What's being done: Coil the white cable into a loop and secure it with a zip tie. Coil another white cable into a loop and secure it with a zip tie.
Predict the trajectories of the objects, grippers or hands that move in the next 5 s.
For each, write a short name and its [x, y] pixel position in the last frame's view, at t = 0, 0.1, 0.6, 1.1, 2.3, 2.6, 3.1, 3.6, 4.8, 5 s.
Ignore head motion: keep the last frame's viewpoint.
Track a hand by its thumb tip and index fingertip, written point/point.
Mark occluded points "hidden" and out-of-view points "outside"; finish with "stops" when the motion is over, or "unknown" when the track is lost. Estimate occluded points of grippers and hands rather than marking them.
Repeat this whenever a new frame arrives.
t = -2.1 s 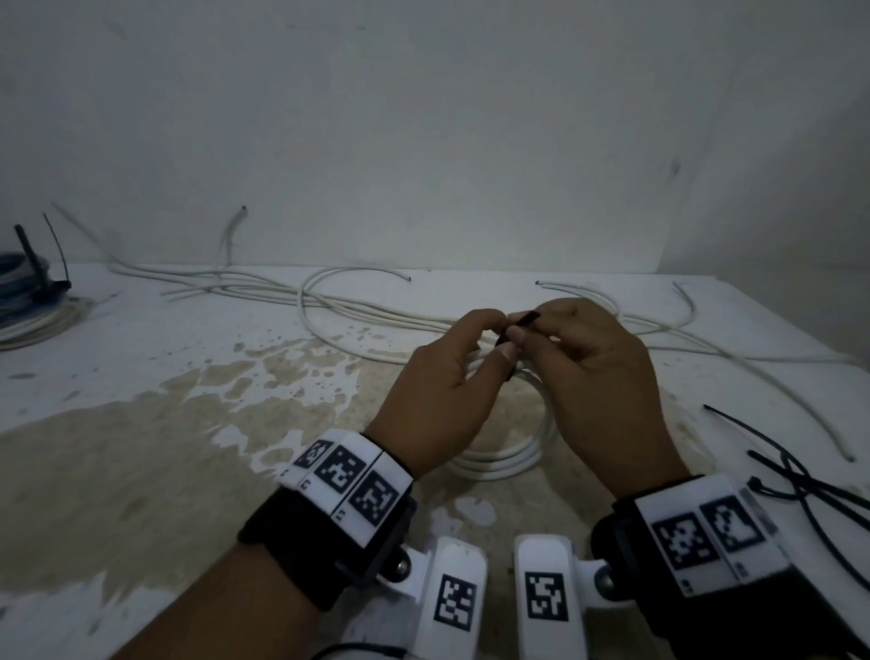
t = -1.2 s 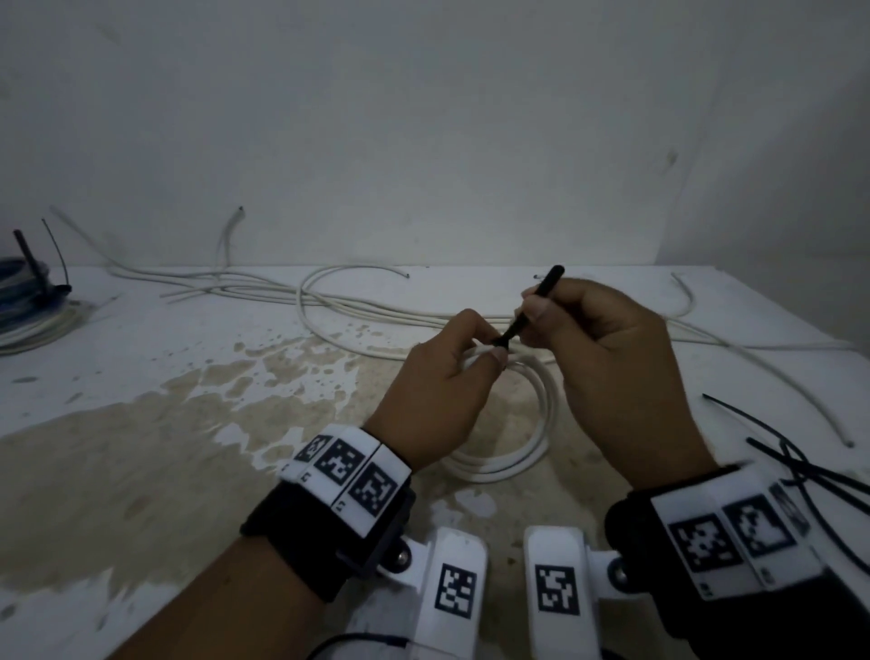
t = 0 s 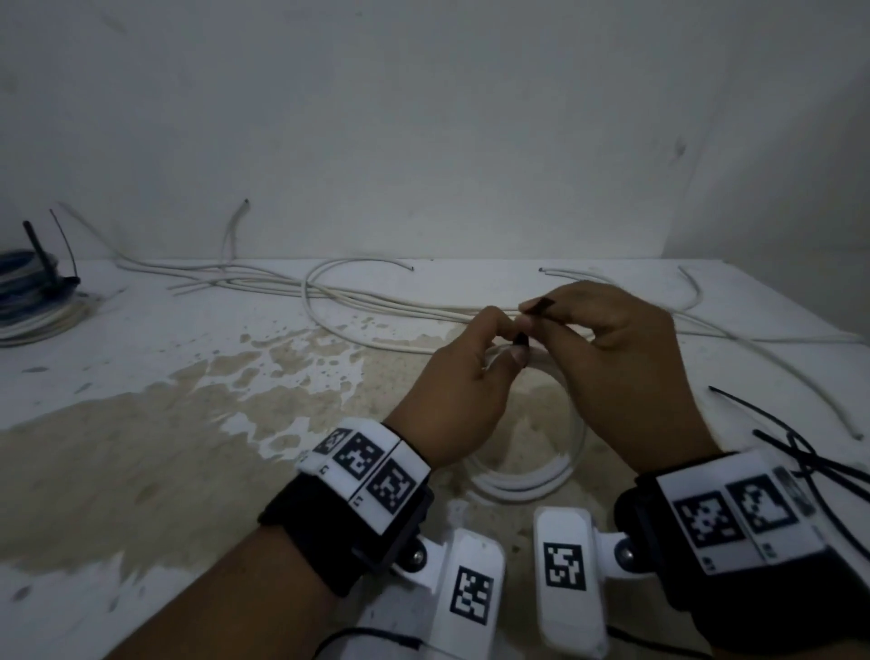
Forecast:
coiled white cable: [525, 430] [523, 434] [491, 382] [481, 362] outside outside outside outside outside outside
black zip tie: [530, 320] [532, 318] [441, 303] [427, 298] outside outside outside outside hidden hidden
white cable: [387, 348] [387, 348] [387, 348] [387, 348] [387, 348] [387, 348] [387, 348] [387, 348] [420, 366] [393, 341]
left hand: [520, 342]/[524, 343] [519, 345]/[523, 351] [444, 313]/[462, 310] [425, 320]/[451, 329] outside outside outside outside [338, 342]/[351, 343] [341, 340]/[351, 343]
right hand: [525, 318]/[513, 306] [525, 318]/[515, 313] [521, 328]/[512, 356] [525, 335]/[509, 363] outside/[2, 415] [145, 351]/[142, 378] [221, 367]/[205, 380] [223, 364]/[206, 375] [486, 377]/[477, 366] [466, 341]/[466, 353]

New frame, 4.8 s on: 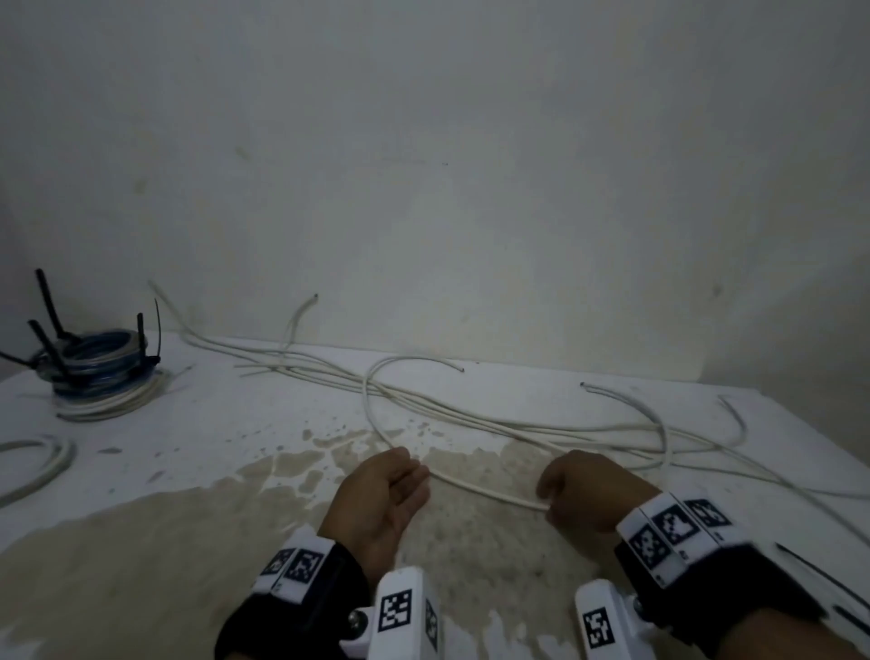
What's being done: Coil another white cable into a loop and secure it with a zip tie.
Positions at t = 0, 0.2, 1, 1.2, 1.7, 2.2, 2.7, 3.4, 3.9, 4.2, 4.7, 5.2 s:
white cable: [489, 494] [477, 475] [523, 528] [514, 544] [536, 601] [525, 608] [500, 595] [499, 558] [572, 484] [599, 483] [561, 443] [546, 422]
left hand: [405, 455]/[415, 455] [409, 454]/[415, 456] [402, 429]/[426, 454] [417, 444]/[432, 465] [440, 466]/[453, 457] [427, 450]/[440, 430] [442, 467]/[458, 430] [448, 457]/[466, 446] [568, 417]/[588, 406] [590, 418]/[605, 398] [542, 376]/[559, 375] [551, 374]/[549, 367]
right hand: [545, 505]/[534, 490] [533, 470]/[532, 482] [618, 511]/[613, 505] [624, 500]/[609, 485] [639, 499]/[617, 476] [619, 448]/[601, 448] [576, 420]/[574, 442] [570, 446]/[557, 454] [596, 446]/[572, 453] [579, 456]/[560, 473] [570, 480]/[542, 469] [572, 469]/[537, 471]

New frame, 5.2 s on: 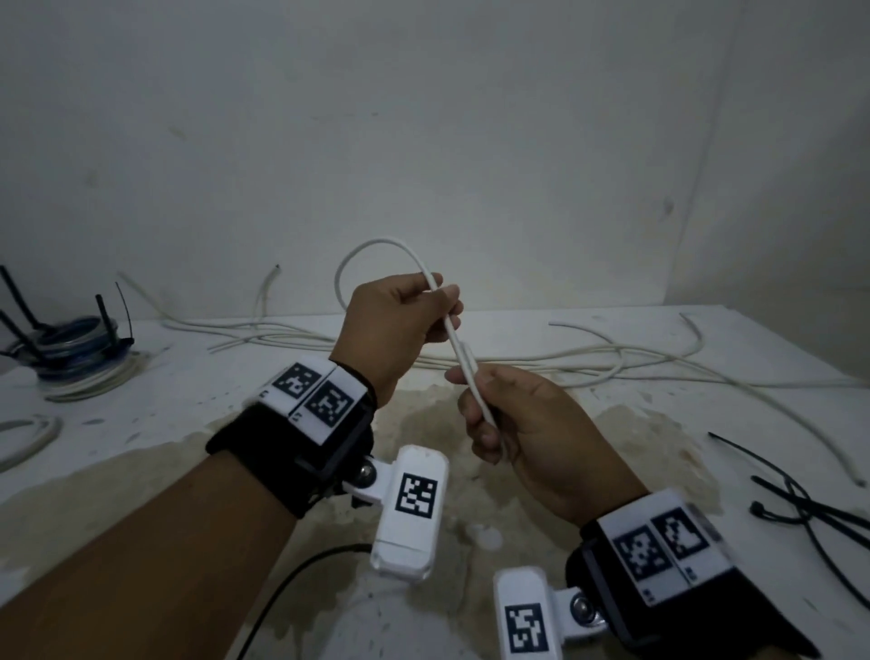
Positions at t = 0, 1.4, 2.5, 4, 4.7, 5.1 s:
white cable: [451, 333] [575, 346] [508, 397] [502, 298] [490, 309] [470, 319]
left hand: [453, 289]/[452, 284] [462, 359]/[474, 351] [527, 364]/[516, 359] [465, 269]/[455, 306] [458, 329]/[455, 323] [435, 204]/[459, 270]
right hand: [477, 373]/[445, 378] [679, 310]/[670, 309] [503, 359]/[491, 382] [510, 220]/[465, 250] [498, 226]/[483, 277] [464, 223]/[462, 253]

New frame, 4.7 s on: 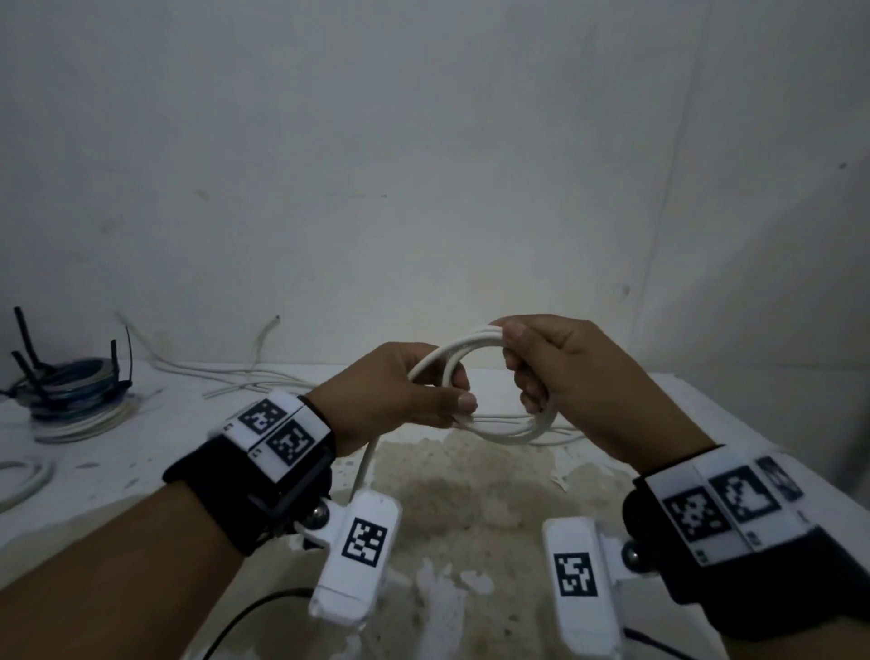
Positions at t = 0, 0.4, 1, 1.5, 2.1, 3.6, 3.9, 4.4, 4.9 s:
white cable: [498, 385] [483, 393] [401, 358] [410, 399] [438, 441] [484, 460] [497, 439] [499, 465] [551, 509]
left hand: [471, 400]/[468, 394] [460, 304]/[477, 356] [356, 301]/[387, 327] [370, 333]/[393, 359] [408, 367]/[418, 407] [473, 381]/[467, 376] [489, 381]/[488, 404] [482, 376]/[499, 415] [530, 432]/[536, 462]
right hand: [506, 323]/[492, 360] [480, 319]/[478, 341] [397, 479]/[401, 512] [483, 451]/[486, 471] [499, 402]/[499, 372] [495, 406]/[492, 429] [532, 392]/[513, 388] [515, 411]/[498, 389] [556, 444]/[559, 444]

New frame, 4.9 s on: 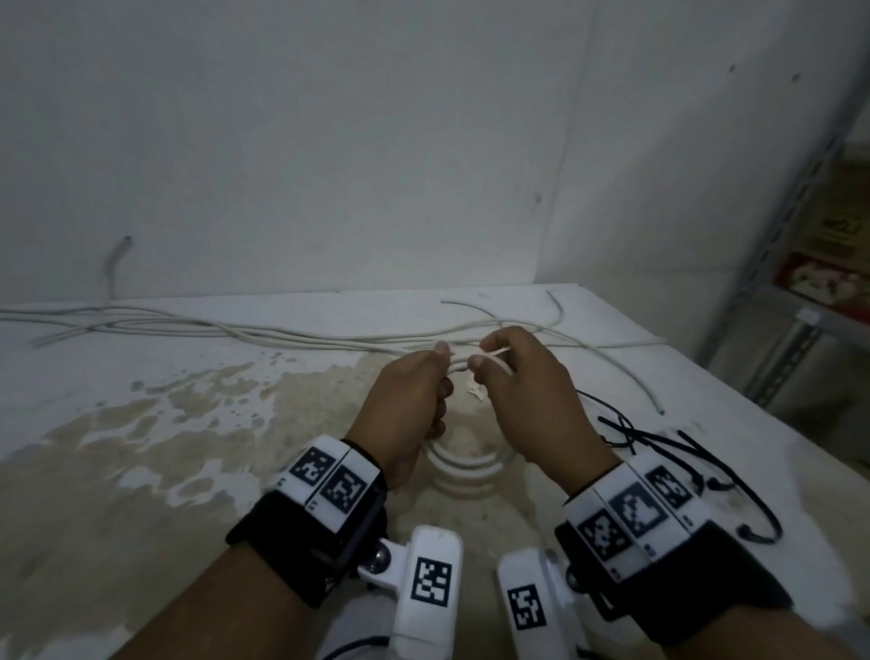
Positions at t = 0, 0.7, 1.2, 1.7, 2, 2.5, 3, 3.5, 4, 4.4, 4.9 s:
white cable: [466, 419] [441, 427] [411, 402] [399, 389] [406, 398] [409, 393] [403, 390] [384, 411] [377, 413] [387, 417] [389, 418]
black zip tie: [608, 407] [593, 398] [461, 326] [380, 344] [382, 338] [390, 333] [379, 329] [337, 348] [345, 359] [371, 341] [372, 343]
left hand: [443, 343]/[450, 374] [405, 366]/[401, 394] [363, 354]/[370, 384] [355, 345]/[361, 374] [377, 357]/[383, 376] [410, 365]/[414, 365] [366, 335]/[392, 350] [355, 344]/[368, 363] [355, 341]/[357, 321] [362, 343]/[382, 336] [367, 343]/[388, 341]
right hand: [471, 353]/[473, 353] [609, 443]/[630, 437] [496, 292]/[493, 325] [414, 334]/[405, 350] [414, 334]/[413, 355] [420, 322]/[412, 339] [416, 330]/[404, 325] [385, 347]/[370, 362] [379, 342]/[372, 322] [387, 340]/[374, 321] [384, 341]/[373, 328]

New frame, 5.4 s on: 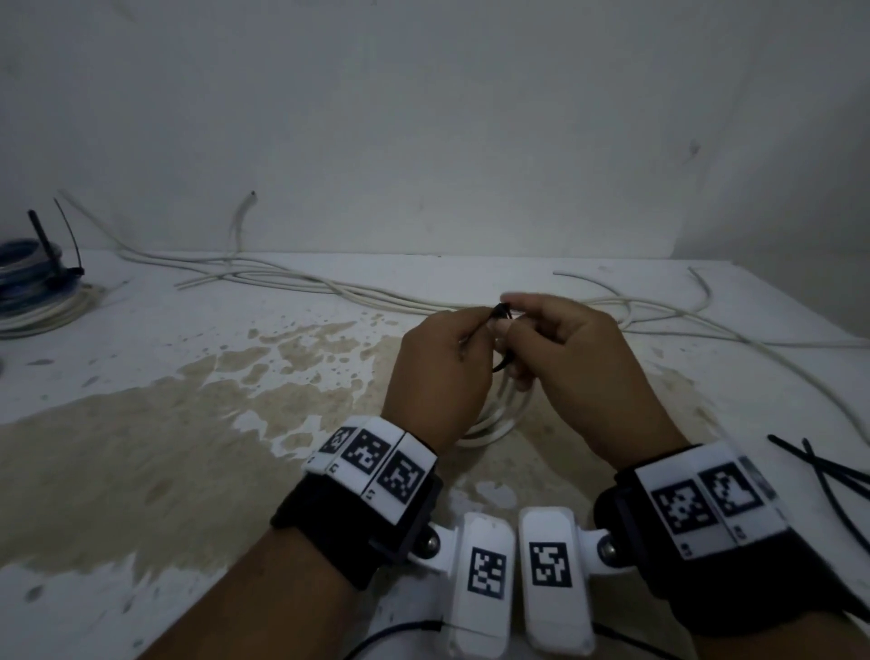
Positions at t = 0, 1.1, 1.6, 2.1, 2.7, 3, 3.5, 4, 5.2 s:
white cable: [500, 400] [500, 401] [514, 402] [521, 396] [520, 398] [516, 407] [522, 413] [528, 415] [538, 376]
black zip tie: [502, 320] [506, 333] [517, 319] [533, 310] [539, 308] [538, 306] [542, 299] [529, 324] [587, 284]
left hand: [487, 315]/[511, 316] [492, 321]/[512, 337] [501, 325]/[514, 362] [513, 322]/[529, 349] [507, 316]/[525, 325] [526, 316]/[528, 312] [519, 338]/[518, 336] [516, 323]/[516, 324] [502, 331]/[519, 330]
right hand: [501, 318]/[498, 288] [504, 316]/[499, 310] [512, 312]/[504, 319] [526, 309]/[520, 314] [519, 310]/[508, 321] [521, 312]/[508, 313] [526, 302]/[519, 309] [513, 325]/[507, 321] [559, 308]/[552, 311]

